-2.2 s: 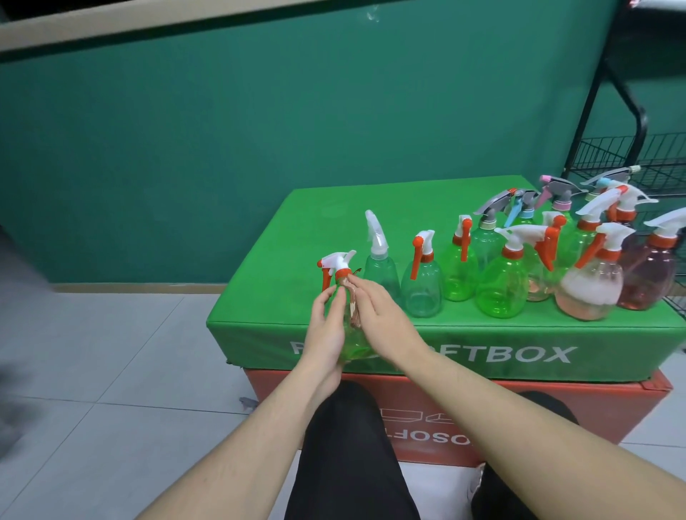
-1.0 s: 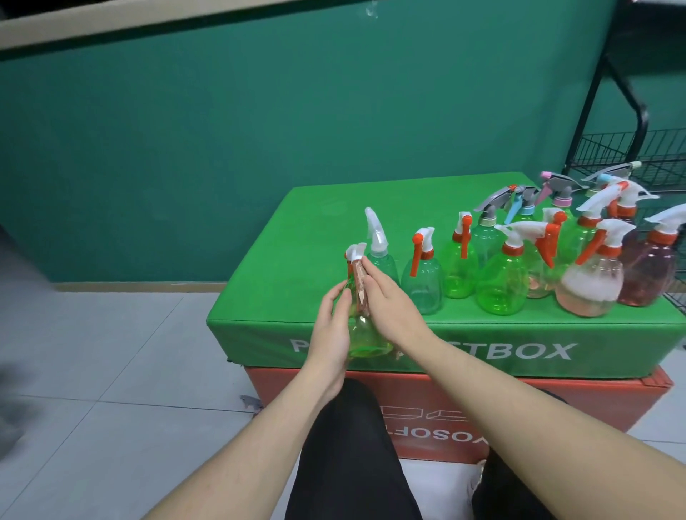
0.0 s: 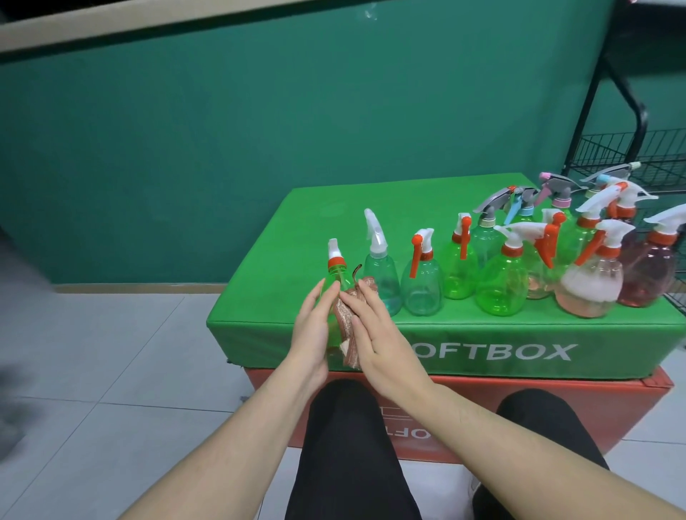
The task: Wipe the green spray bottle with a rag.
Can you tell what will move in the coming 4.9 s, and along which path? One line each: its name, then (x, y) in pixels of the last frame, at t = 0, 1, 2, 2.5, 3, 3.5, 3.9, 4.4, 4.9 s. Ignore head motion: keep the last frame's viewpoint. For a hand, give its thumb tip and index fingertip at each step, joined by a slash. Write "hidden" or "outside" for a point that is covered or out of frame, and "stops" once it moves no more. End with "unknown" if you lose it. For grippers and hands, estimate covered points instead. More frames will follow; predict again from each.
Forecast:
green spray bottle with white and orange head: (338, 300) (331, 301) (353, 316) (321, 298) (332, 306) (342, 312) (335, 293) (313, 289) (264, 289)
brown striped rag: (347, 325) (345, 319) (354, 296) (338, 329) (338, 311) (354, 297) (360, 343) (345, 356) (322, 300)
left hand: (341, 283)/(332, 275) (322, 286)/(328, 280) (344, 298)/(343, 290) (321, 272)/(320, 282) (334, 290)/(339, 287) (351, 295)/(338, 293) (336, 286)/(329, 280) (339, 299)/(308, 278) (282, 281)/(251, 272)
right hand: (354, 318)/(339, 291) (355, 309)/(347, 283) (356, 274)/(345, 257) (345, 317)/(337, 288) (342, 297)/(335, 272) (355, 285)/(337, 294) (359, 303)/(344, 306) (344, 298)/(329, 313) (325, 284)/(319, 261)

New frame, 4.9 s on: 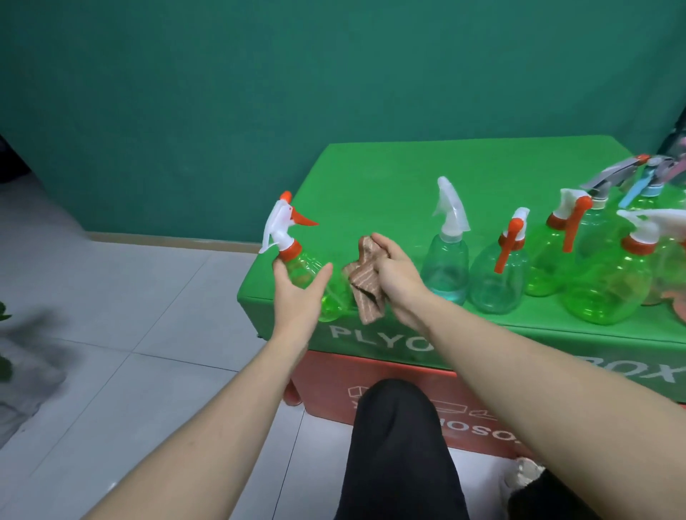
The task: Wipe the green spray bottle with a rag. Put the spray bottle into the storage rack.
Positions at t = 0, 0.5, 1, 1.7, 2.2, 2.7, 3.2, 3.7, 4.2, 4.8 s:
green spray bottle with white and orange head: (305, 269) (337, 271) (422, 304) (657, 281) outside outside outside outside outside outside
brown striped rag: (366, 281) (377, 269) (366, 283) stops
left hand: (328, 262)/(290, 246) (354, 263)/(332, 250) (450, 304)/(424, 283) (685, 240)/(667, 242) outside outside outside outside outside outside
right hand: (376, 266)/(370, 237) (379, 278)/(383, 241) (470, 337)/(453, 306) outside outside outside outside outside outside outside

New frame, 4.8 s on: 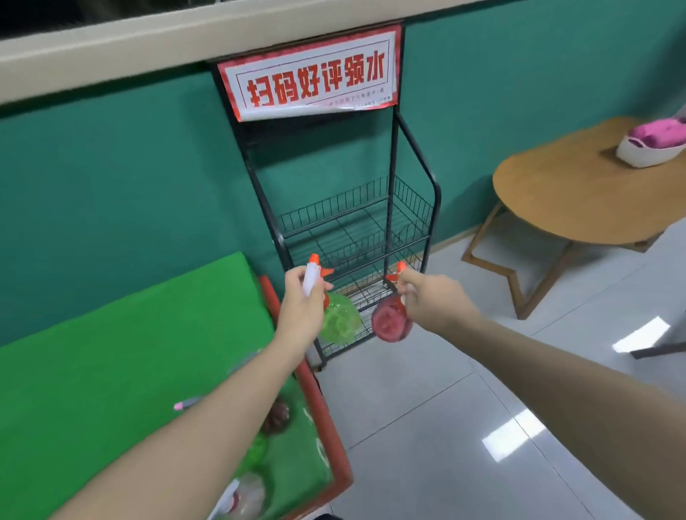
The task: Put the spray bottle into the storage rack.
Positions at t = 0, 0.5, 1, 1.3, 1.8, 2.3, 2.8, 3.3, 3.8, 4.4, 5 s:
green spray bottle with white and orange head: (334, 313) (337, 244) (313, 228) (301, 234) (293, 231) (294, 233) (292, 227) stops
dark red spray bottle with orange nozzle: (392, 315) (375, 230) (343, 213) (321, 216) (306, 224) (306, 230) (308, 223) stops
left hand: (316, 266)/(318, 273) (316, 200)/(319, 204) (301, 193)/(298, 192) (294, 201)/(293, 201) (283, 203)/(283, 201) (283, 205)/(280, 204) (285, 198)/(270, 200) (291, 202)/(284, 201) (238, 263)/(235, 259) (201, 374)/(184, 366) (241, 389)/(235, 392)
right hand: (413, 284)/(402, 286) (390, 195)/(378, 195) (346, 180)/(335, 180) (325, 192)/(316, 187) (305, 196)/(295, 194) (302, 199)/(292, 198) (308, 190)/(299, 186) (300, 192)/(292, 195) (253, 259)/(266, 258) (239, 343)/(231, 337) (241, 366)/(233, 364)

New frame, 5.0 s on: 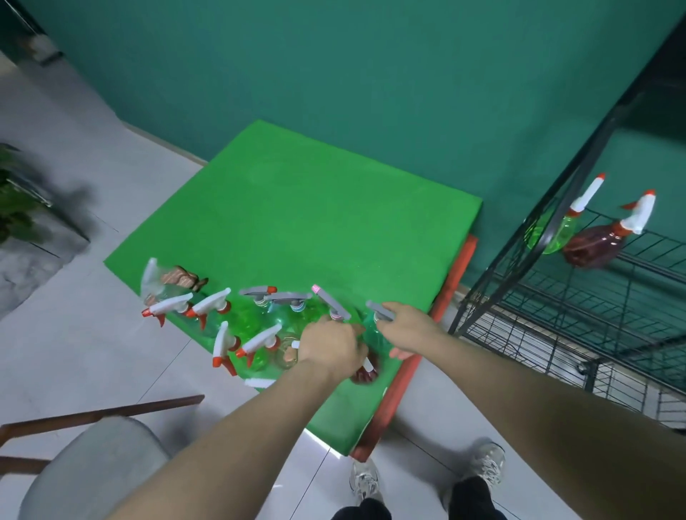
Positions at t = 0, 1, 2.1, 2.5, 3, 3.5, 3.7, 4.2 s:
dark red spray bottle with blue nozzle: (364, 368) (367, 373) (479, 289) (579, 274) (555, 276) (538, 270) stops
teal spray bottle with grey head: (376, 330) (391, 339) (547, 300) (663, 299) (613, 270) (585, 274) stops
left hand: (359, 336)/(354, 329) (358, 334)/(364, 325) (502, 241)/(523, 218) (650, 220)/outside (616, 236)/(615, 220) (590, 237)/(586, 221) (587, 232)/(583, 217) (587, 231)/(578, 214)
right hand: (378, 317)/(375, 304) (409, 309)/(416, 309) (616, 254)/(604, 270) outside (679, 238)/(681, 242) (642, 239)/(652, 237) (637, 238)/(637, 234) (634, 229)/(637, 230)

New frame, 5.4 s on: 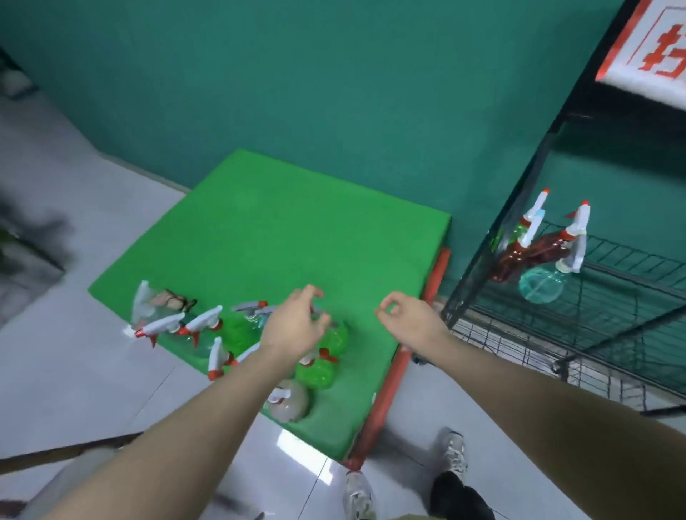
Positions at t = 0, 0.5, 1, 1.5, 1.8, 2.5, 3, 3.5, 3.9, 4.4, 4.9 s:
green spray bottle with white and orange head: (316, 369) (310, 366) (315, 353) (412, 314) (514, 304) (579, 258) (553, 268) (521, 279) (514, 285) stops
green spray bottle with grey and pink head: (331, 336) (321, 329) (336, 320) (458, 290) (585, 301) (631, 262) (618, 284) (562, 298) (542, 293) (535, 295) (538, 301)
left hand: (329, 311)/(322, 292) (314, 364)/(317, 345) (307, 329)/(300, 333) (408, 285)/(395, 277) (518, 265)/(512, 248) (587, 232)/(586, 227) (561, 243)/(561, 236) (522, 260)/(526, 255) (521, 263)/(516, 252) (525, 262)/(522, 252) (534, 265)/(522, 241)
right hand: (377, 307)/(380, 310) (312, 315)/(321, 301) (331, 295)/(336, 298) (484, 269)/(482, 258) (623, 260)/(611, 258) (683, 229)/(672, 236) (652, 254)/(648, 252) (584, 272)/(586, 268) (562, 273)/(566, 269) (563, 269)/(566, 267) (578, 254)/(575, 262)

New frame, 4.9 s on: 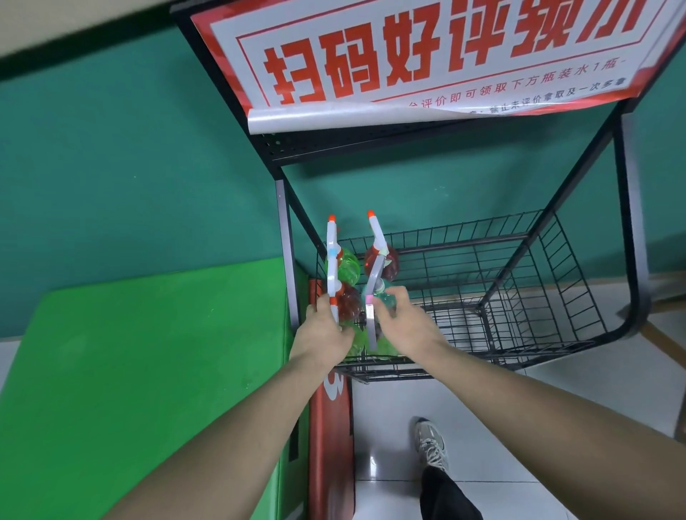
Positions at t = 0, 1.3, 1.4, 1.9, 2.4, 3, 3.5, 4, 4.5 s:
teal spray bottle with grey head: (381, 292) (377, 296) (376, 296) (365, 313) stops
left hand: (345, 323)/(329, 295) (346, 294)/(344, 273) (342, 296)/(342, 277) (227, 434)/(237, 413) outside outside outside outside outside
right hand: (374, 295)/(386, 292) (369, 261)/(391, 265) (371, 260)/(388, 265) (266, 395)/(270, 395) outside outside outside outside outside/(153, 506)

